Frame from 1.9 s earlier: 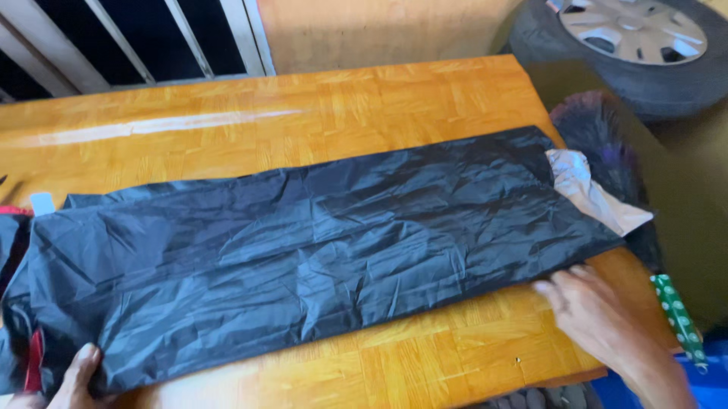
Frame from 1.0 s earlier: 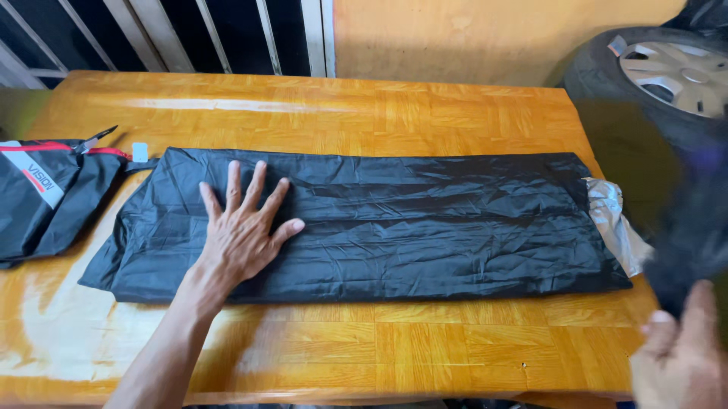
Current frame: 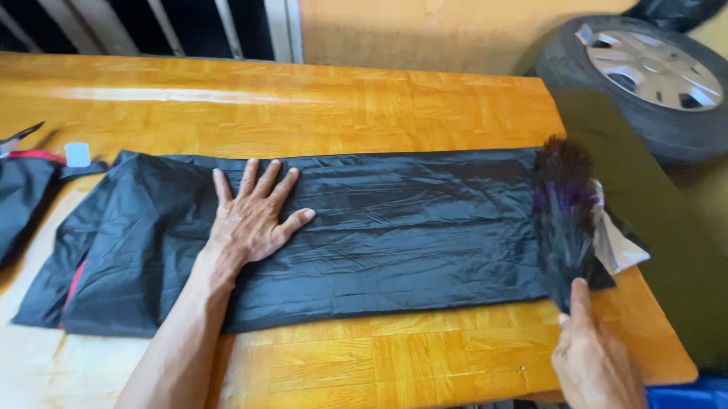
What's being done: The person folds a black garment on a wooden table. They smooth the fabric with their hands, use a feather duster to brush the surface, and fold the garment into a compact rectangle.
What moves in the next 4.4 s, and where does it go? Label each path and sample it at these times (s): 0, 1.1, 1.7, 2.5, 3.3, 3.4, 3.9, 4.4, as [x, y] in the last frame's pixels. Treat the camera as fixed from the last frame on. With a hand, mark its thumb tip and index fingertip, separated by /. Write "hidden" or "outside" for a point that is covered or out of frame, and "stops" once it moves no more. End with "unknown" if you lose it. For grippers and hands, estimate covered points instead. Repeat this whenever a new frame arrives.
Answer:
black garment with silver stripe: [330, 239] [330, 239] [330, 239] [330, 239] [357, 230] [369, 231] [398, 217] [405, 215]
feather duster with green handle: [565, 233] [410, 225] [655, 198] [694, 225] [718, 235] stops
left hand: [311, 211]/[296, 170] [268, 193]/[259, 158] [274, 202]/[264, 168] [278, 199]/[266, 166] [290, 197]/[274, 170] [319, 202]/[300, 170] [611, 271]/[610, 242] [609, 272]/[609, 248]
right hand: [563, 337]/[572, 281] [481, 329]/[454, 277] [645, 304]/[655, 255] [663, 264]/[662, 255] [635, 247]/[637, 253] [635, 247]/[636, 254] [635, 247]/[626, 250] [639, 261]/[638, 257]

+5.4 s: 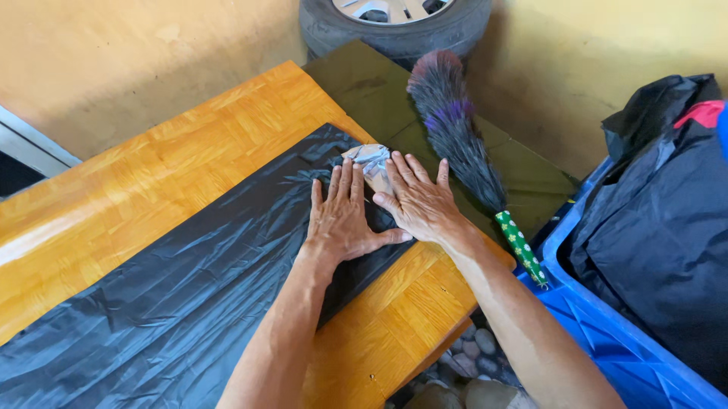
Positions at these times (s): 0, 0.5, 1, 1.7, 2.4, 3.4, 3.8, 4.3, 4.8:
black garment with silver stripe: [199, 295] [197, 297] [202, 293] [200, 293] [202, 292] [201, 300] [196, 301] [169, 320] [173, 339]
left hand: [411, 238]/[359, 166] [408, 238]/[357, 163] [410, 238]/[361, 161] [409, 239]/[363, 164] [408, 239]/[371, 162] [410, 235]/[364, 163] [410, 235]/[359, 162] [308, 214]/[285, 184] [98, 316]/[80, 288]
right hand: [377, 195]/[389, 161] [383, 188]/[392, 156] [432, 184]/[431, 186] [419, 171]/[423, 164] [408, 161]/[408, 146] [351, 181]/[366, 151] [349, 185]/[366, 150] [350, 186]/[361, 151] [340, 189]/[344, 146]

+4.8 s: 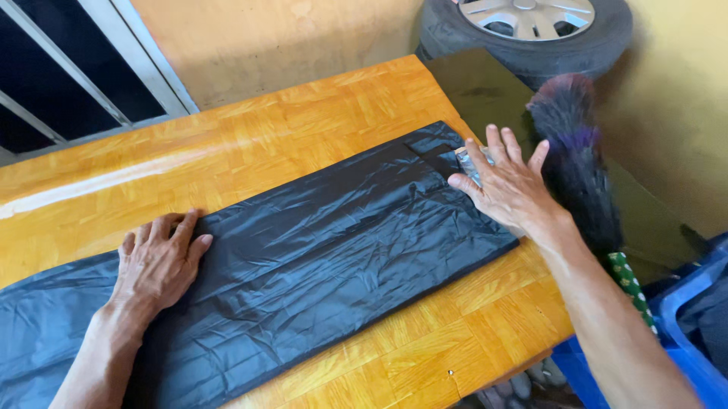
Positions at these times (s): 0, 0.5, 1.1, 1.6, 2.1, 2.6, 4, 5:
black garment with silver stripe: [262, 278] [257, 293] [252, 283] [201, 314] [195, 363] stops
feather duster with green handle: [584, 187] [584, 187] [584, 187] [584, 187] [584, 187] [584, 187] [434, 227] [323, 329]
left hand: [213, 239]/[203, 211] [164, 243]/[159, 229] [81, 273]/[84, 264] outside outside/[143, 344] [273, 291]/[237, 243] [250, 277]/[226, 239] [237, 271]/[212, 233]
right hand: [451, 184]/[463, 144] [325, 201]/[323, 164] [344, 191]/[347, 173] [403, 249]/[409, 261] [385, 353]/[367, 279] [295, 301]/[288, 247] [488, 294]/[463, 246] [416, 401]/[378, 348]

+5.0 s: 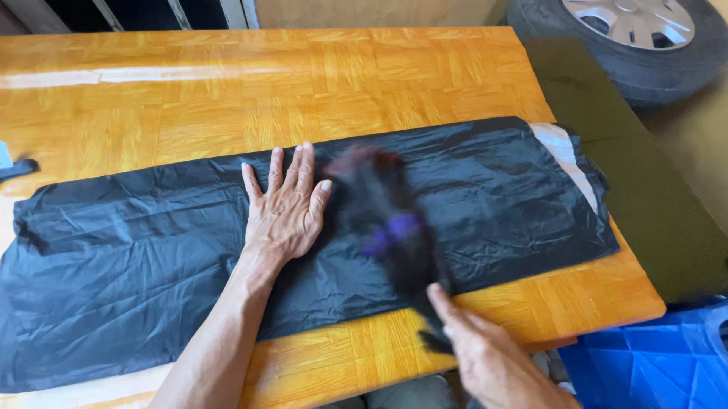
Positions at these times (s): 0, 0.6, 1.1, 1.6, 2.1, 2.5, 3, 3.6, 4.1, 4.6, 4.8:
feather duster with green handle: [404, 256] [382, 221] [306, 231] [244, 258] outside [234, 173] [186, 236] [101, 338] [210, 207] [312, 209] [313, 210]
left hand: [328, 185]/[305, 145] [247, 149]/[247, 122] [346, 221]/[294, 199] [258, 320]/[242, 269] [36, 379]/outside [286, 177]/[249, 139] [365, 236]/[316, 196] [356, 236]/[310, 214] [342, 229]/[319, 219] [259, 196]/[192, 170] [256, 196]/[187, 170]
right hand: [469, 341]/[444, 287] [433, 294]/[403, 251] [355, 225]/[348, 207] [342, 173]/[340, 142] [341, 173]/[339, 143] [340, 241]/[321, 206] [332, 202]/[304, 191] [279, 235]/[245, 238] [357, 238]/[321, 209] [413, 265]/[371, 224] [415, 267]/[376, 227]

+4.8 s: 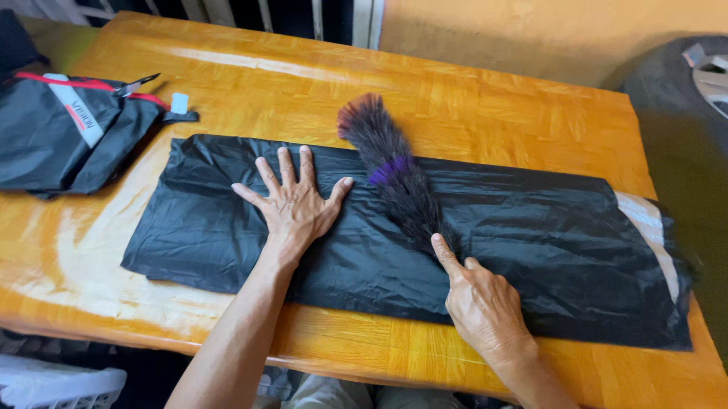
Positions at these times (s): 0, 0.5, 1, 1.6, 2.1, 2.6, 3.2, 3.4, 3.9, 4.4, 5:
black garment with silver stripe: [392, 239] [392, 239] [392, 239] [392, 239] [392, 239] [392, 239] [410, 229] [417, 231] [418, 234] [397, 236] [390, 203]
feather duster with green handle: [404, 195] [553, 234] [492, 222] [210, 186] [480, 205] outside [688, 167] stops
left hand: [349, 180]/[302, 147] [350, 182]/[297, 148] [384, 213]/[361, 174] [389, 231]/[390, 195] [421, 243]/[396, 193] [420, 246]/[397, 194] [415, 322]/[404, 260] [412, 314]/[406, 260] [299, 271]/[325, 229] [318, 177]/[321, 164] [351, 166]/[345, 126]
right hand: [469, 284]/[441, 238] [580, 344]/[563, 292] [544, 319]/[539, 279] [349, 228]/[336, 203] [548, 320]/[523, 265] outside [506, 313]/[477, 290] [474, 282]/[458, 263] [547, 256]/[522, 245] [512, 165]/[522, 171] [382, 191]/[387, 156]

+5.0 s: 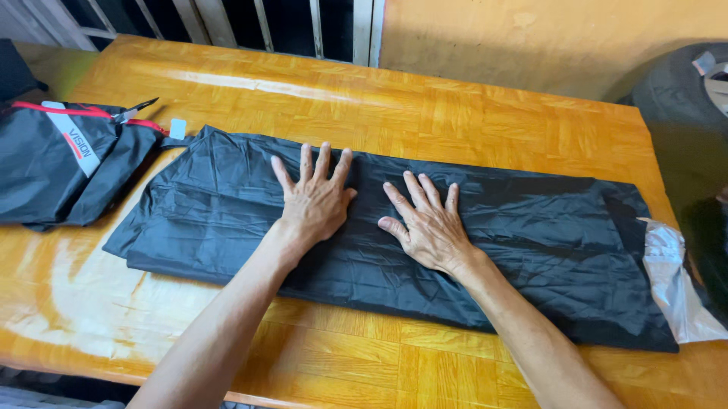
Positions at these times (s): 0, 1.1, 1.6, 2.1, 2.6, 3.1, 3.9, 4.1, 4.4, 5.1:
left hand: [352, 196]/[346, 154] [315, 186]/[279, 148] [320, 178]/[290, 150] [327, 175]/[308, 144] [326, 175]/[310, 147] [304, 179]/[298, 165] [259, 170]/[249, 157] [265, 176]/[262, 159] [276, 174]/[273, 160] [266, 166]/[268, 161]
right hand: [383, 222]/[389, 185] [373, 235]/[387, 189] [375, 236]/[388, 190] [376, 236]/[389, 191] [378, 238]/[389, 190] [425, 210]/[443, 171] [429, 199]/[441, 169] [439, 195]/[446, 173] [445, 196]/[447, 175] [445, 193]/[449, 173]

